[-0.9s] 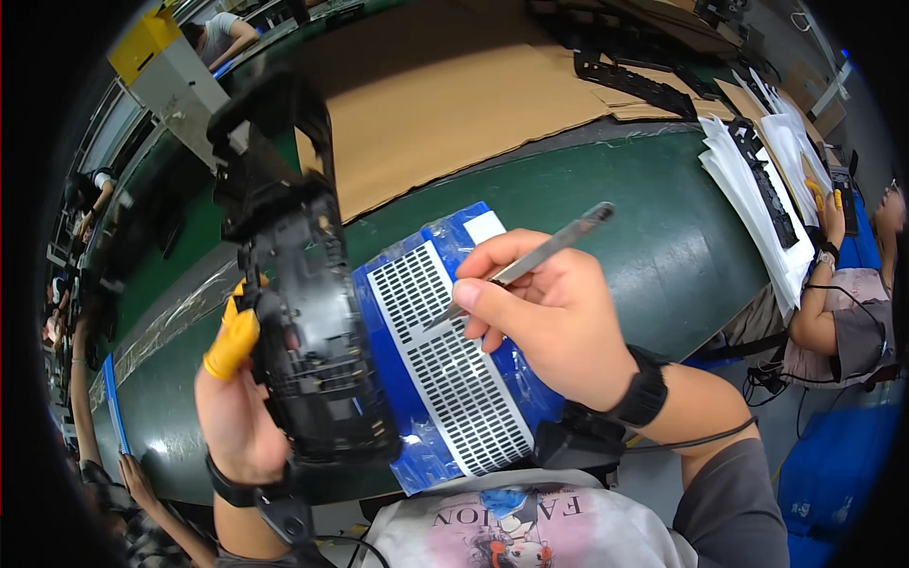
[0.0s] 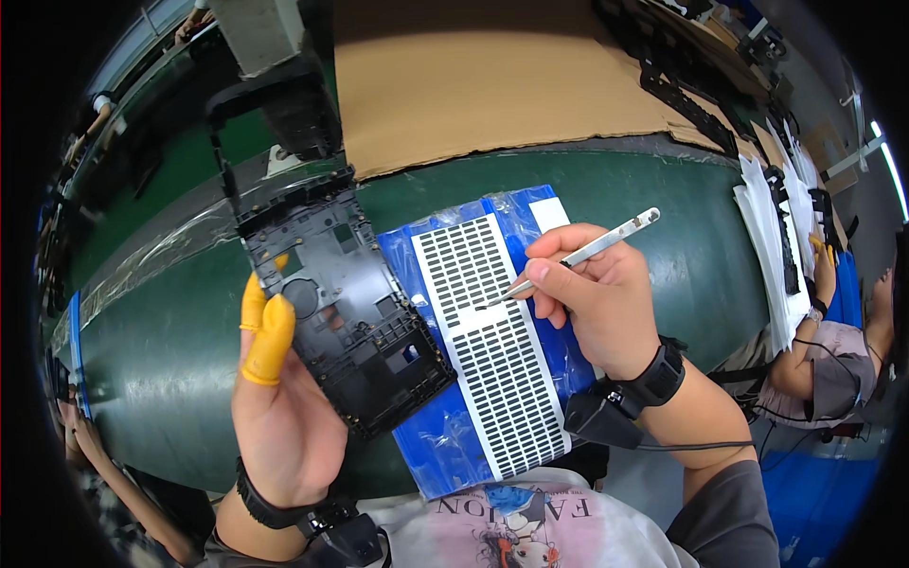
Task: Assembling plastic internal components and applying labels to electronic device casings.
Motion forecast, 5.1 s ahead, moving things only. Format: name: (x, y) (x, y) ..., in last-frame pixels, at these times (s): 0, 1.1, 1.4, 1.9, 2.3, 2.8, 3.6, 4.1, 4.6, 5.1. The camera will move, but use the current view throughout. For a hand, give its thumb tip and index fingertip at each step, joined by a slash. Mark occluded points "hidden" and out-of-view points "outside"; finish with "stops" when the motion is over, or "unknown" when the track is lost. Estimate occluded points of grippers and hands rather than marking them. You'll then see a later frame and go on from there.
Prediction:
black plastic device casing: (330, 277) (302, 330) (305, 329) (303, 327) (291, 310) (303, 274) (331, 325) (293, 328) (291, 333) (322, 339)
metal tweezers: (571, 260) (518, 347) (518, 344) (512, 345) (616, 309) (569, 282) (509, 331) (499, 328) (501, 330) (592, 288)
left hand: (277, 308)/(292, 256) (326, 327)/(353, 266) (338, 332)/(352, 271) (341, 336)/(346, 271) (396, 424)/(314, 267) (230, 299)/(270, 251) (314, 317)/(339, 269) (305, 332)/(338, 275) (309, 335)/(337, 273) (370, 360)/(352, 275)
right hand: (537, 268)/(534, 252) (479, 363)/(476, 323) (480, 364)/(474, 323) (476, 363)/(466, 323) (576, 317)/(569, 279) (530, 294)/(526, 272) (463, 351)/(459, 303) (463, 327)/(462, 294) (467, 327)/(462, 296) (583, 280)/(571, 246)

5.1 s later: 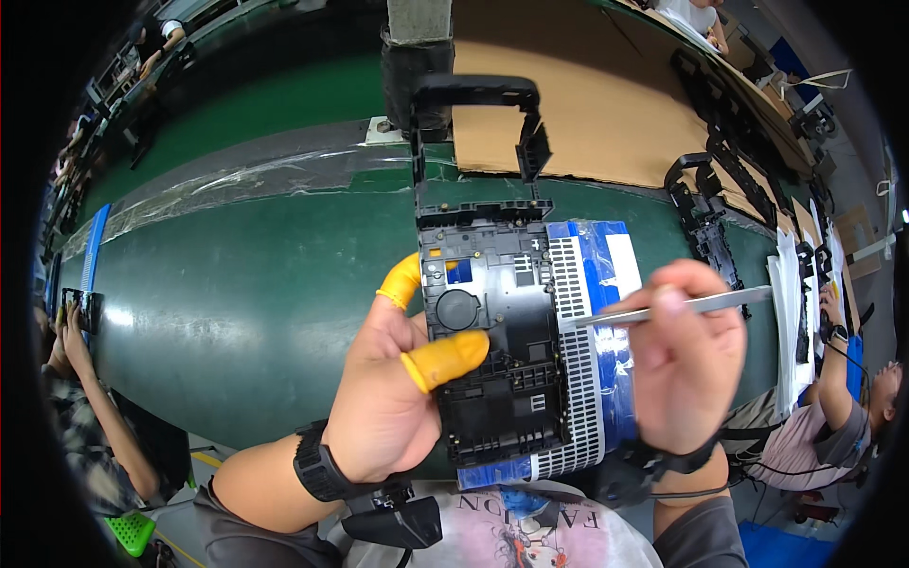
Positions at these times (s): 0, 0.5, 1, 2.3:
black plastic device casing: (490, 295) (343, 204) (367, 33) hidden
black plastic device casing: (709, 241) (709, 241) (709, 241) (423, 253)
metal tweezers: (673, 308) (774, 388) (766, 404) (652, 289)
left hand: (469, 336)/(456, 256) (293, 177)/(332, 168) (688, 273)/(657, 268) (342, 258)/(380, 228)
right hand: (670, 301)/(662, 273) (783, 378)/(780, 363) (766, 396)/(767, 384) (621, 290)/(620, 279)

